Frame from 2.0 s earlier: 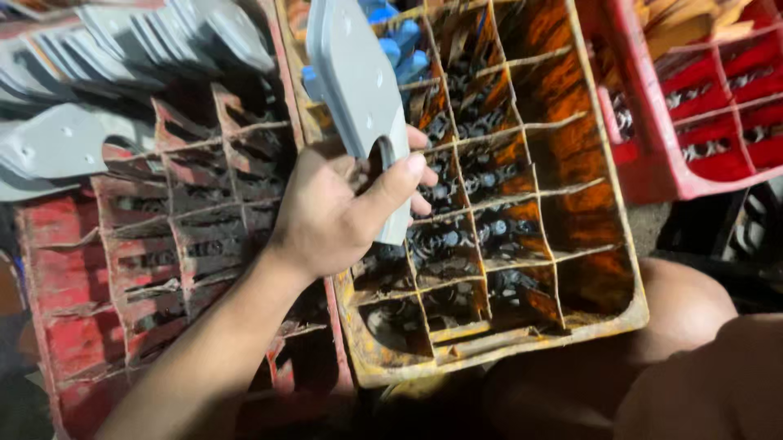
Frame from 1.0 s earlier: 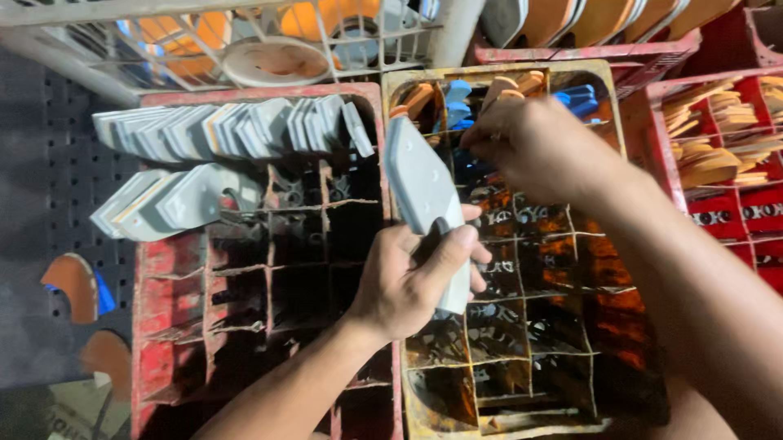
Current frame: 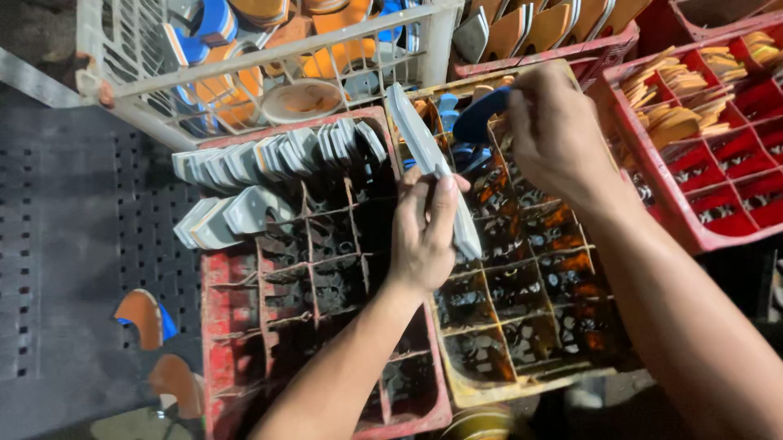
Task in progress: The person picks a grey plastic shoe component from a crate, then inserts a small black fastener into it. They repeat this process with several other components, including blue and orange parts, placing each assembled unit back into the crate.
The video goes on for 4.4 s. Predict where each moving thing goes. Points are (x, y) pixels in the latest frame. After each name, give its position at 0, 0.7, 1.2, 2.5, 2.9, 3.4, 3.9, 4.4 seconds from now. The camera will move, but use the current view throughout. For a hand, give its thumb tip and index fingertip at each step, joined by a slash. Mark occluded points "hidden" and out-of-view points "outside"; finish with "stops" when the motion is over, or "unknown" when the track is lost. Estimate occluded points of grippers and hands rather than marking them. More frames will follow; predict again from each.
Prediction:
grey layered hook-shaped plate: (433, 165) (446, 165) (518, 149) (497, 146) (492, 147) (486, 144) (482, 148) (480, 152)
blue curved piece: (480, 114) (472, 173) (468, 196) (455, 178) (456, 175) (455, 176) (458, 184) (459, 190)
left hand: (447, 182)/(462, 192) (455, 183)/(470, 200) (503, 204)/(479, 178) (466, 189)/(457, 170) (465, 188)/(460, 176) (464, 188)/(461, 184) (460, 186)/(466, 179) (465, 193)/(462, 183)
right hand: (513, 97)/(519, 93) (483, 144)/(484, 139) (515, 163)/(493, 131) (472, 171)/(463, 144) (470, 171)/(458, 151) (466, 171)/(459, 163) (463, 170)/(462, 161) (464, 178)/(459, 166)

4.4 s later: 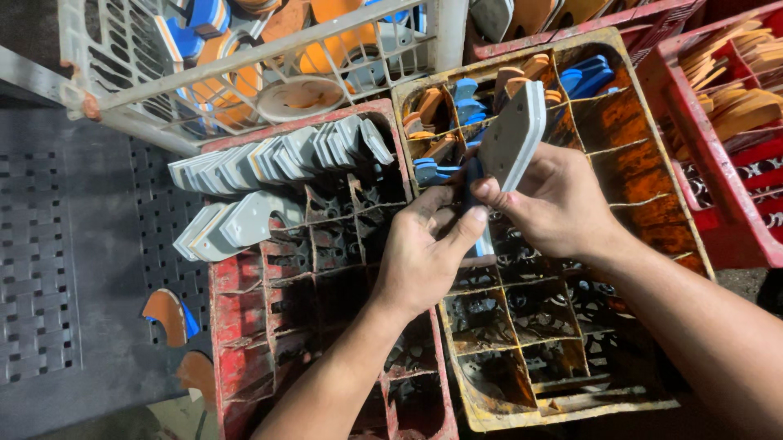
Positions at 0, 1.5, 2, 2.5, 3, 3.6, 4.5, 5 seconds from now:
grey layered hook-shaped plate: (502, 161) (513, 219) (509, 248) (493, 213) (404, 149) (406, 164) (432, 170) (454, 172)
blue curved piece: (476, 205) (499, 280) (517, 313) (504, 270) (439, 211) (434, 223) (449, 231) (464, 234)
blue curved piece: hidden hidden hidden hidden (506, 152) (504, 159) (502, 173) (486, 215)
left hand: (481, 212)/(480, 197) (474, 213)/(512, 264) (509, 261)/(524, 280) (496, 225)/(530, 242) (419, 171)/(449, 160) (418, 182)/(445, 164) (443, 180)/(473, 171) (464, 194)/(479, 160)
right hand: (482, 191)/(477, 176) (538, 219)/(499, 213) (579, 171)/(530, 229) (517, 145)/(499, 191) (554, 128)/(547, 112) (495, 147)/(485, 134) (513, 178)/(525, 129) (485, 204)/(476, 161)

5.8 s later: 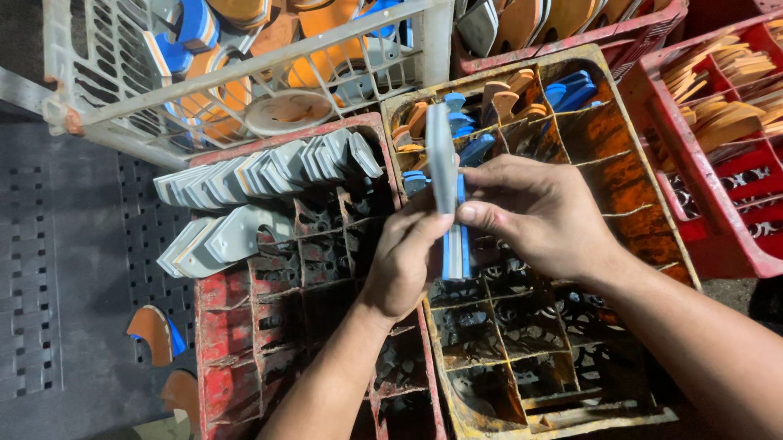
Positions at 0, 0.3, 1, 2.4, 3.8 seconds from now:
grey layered hook-shaped plate: (444, 186) (448, 176) (447, 182) (479, 156) (523, 265)
blue curved piece: (444, 248) (449, 232) (449, 235) hidden (493, 306)
blue curved piece: (464, 230) (466, 222) (465, 228) (486, 214) (514, 327)
left hand: (445, 212)/(470, 180) (458, 229)/(475, 177) (461, 235)/(475, 182) (493, 237)/(493, 224) (494, 260)/(514, 271)
right hand: (465, 213)/(455, 179) (466, 206)/(456, 175) (464, 208)/(459, 184) (492, 187)/(485, 165) (581, 205)/(511, 253)

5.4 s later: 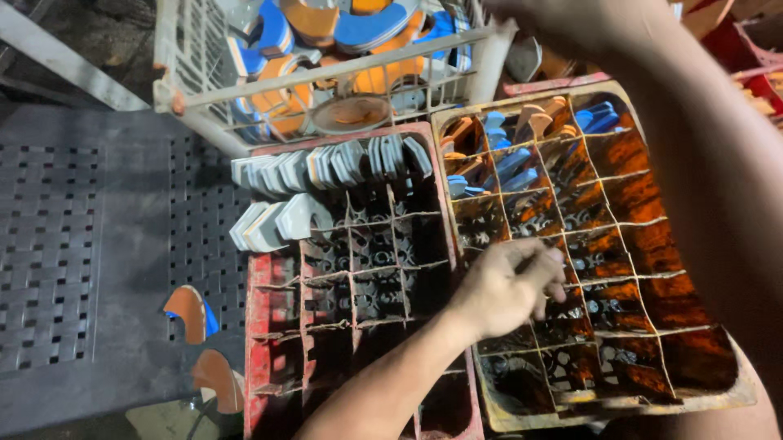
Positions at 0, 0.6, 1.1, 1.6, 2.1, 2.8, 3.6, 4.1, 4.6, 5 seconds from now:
grey layered hook-shaped plate: (394, 156) (394, 156) (396, 151) (427, 120) (560, 167) (482, 158) (494, 164) (461, 165) (452, 199) (435, 189)
blue curved piece: (521, 180) (521, 180) (521, 180) (521, 180) (521, 180) (521, 180) (533, 150) (522, 185) (528, 216) (500, 222)
dark blue curved piece: hidden hidden hidden hidden hidden hidden hidden hidden (557, 184) (558, 216)
left hand: (556, 257)/(557, 281) (448, 186)/(421, 134) (412, 184)/(385, 132) (446, 165)/(443, 142) (534, 225)/(498, 165) (491, 200)/(494, 201) (498, 205)/(494, 183) (476, 203)/(493, 203) (491, 201)/(507, 211) (470, 186)/(489, 195)

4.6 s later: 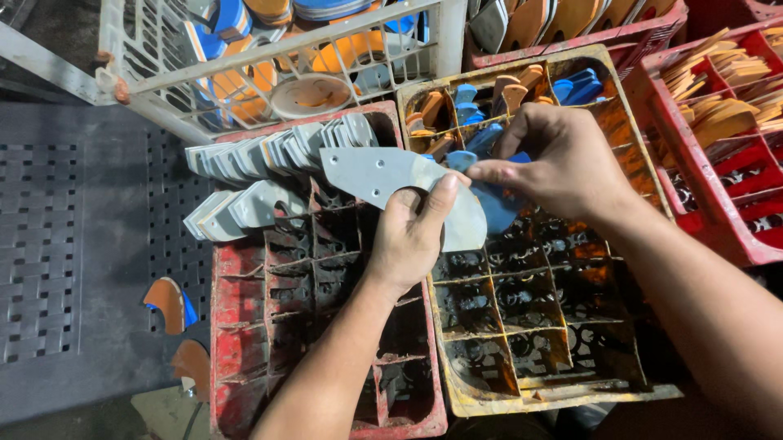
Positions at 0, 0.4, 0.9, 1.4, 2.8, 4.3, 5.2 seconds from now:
grey layered hook-shaped plate: (410, 181) (393, 171) (398, 175) (418, 153) (435, 169) (463, 130) (485, 148)
blue curved piece: (487, 196) (458, 202) (465, 198) (485, 168) (469, 218) (476, 194) (480, 215)
dark blue curved piece: (519, 160) (527, 194) (523, 199) (518, 205) hidden hidden (531, 153)
left hand: (448, 180)/(468, 191) (426, 166)/(450, 175) (422, 171)/(452, 183) (426, 181)/(443, 157) (466, 210)/(477, 199) (460, 213)/(456, 202) (499, 265)/(470, 251)
right hand: (481, 167)/(503, 165) (505, 155)/(521, 150) (471, 213)/(477, 202) (482, 176)/(484, 145) (465, 192)/(458, 165) (481, 172)/(503, 159) (497, 182)/(516, 170)

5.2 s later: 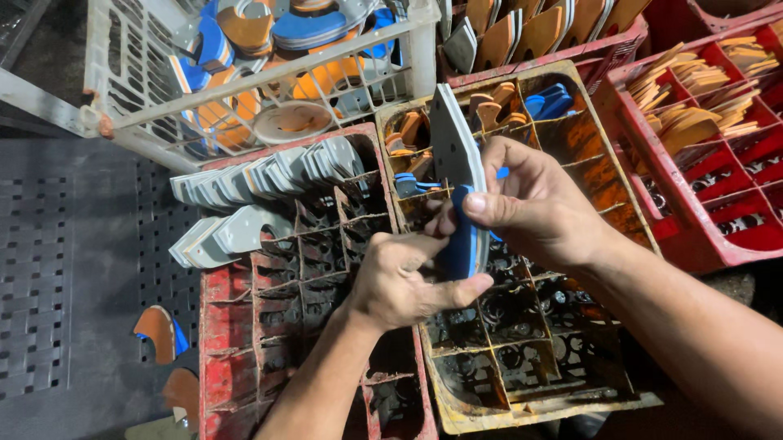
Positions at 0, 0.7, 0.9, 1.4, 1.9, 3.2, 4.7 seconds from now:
grey layered hook-shaped plate: (460, 171) (456, 141) (459, 150) (474, 151) (488, 188) (528, 118) (563, 82)
blue curved piece: (460, 235) (458, 205) (459, 216) (468, 212) (471, 260) hidden (547, 151)
dark blue curved piece: (503, 175) (498, 226) (500, 228) (498, 227) hidden (523, 187) (487, 252)
left hand: (482, 283)/(455, 269) (461, 237)/(426, 238) (462, 242)/(445, 258) (470, 242)/(444, 262) (462, 243)/(463, 228) (488, 186)/(490, 179) (486, 240)/(476, 236)
right hand: (473, 203)/(491, 191) (468, 187)/(455, 170) (474, 179)/(453, 168) (478, 173)/(455, 163) (460, 226)/(447, 186) (492, 137)/(482, 143) (546, 104)/(532, 76)

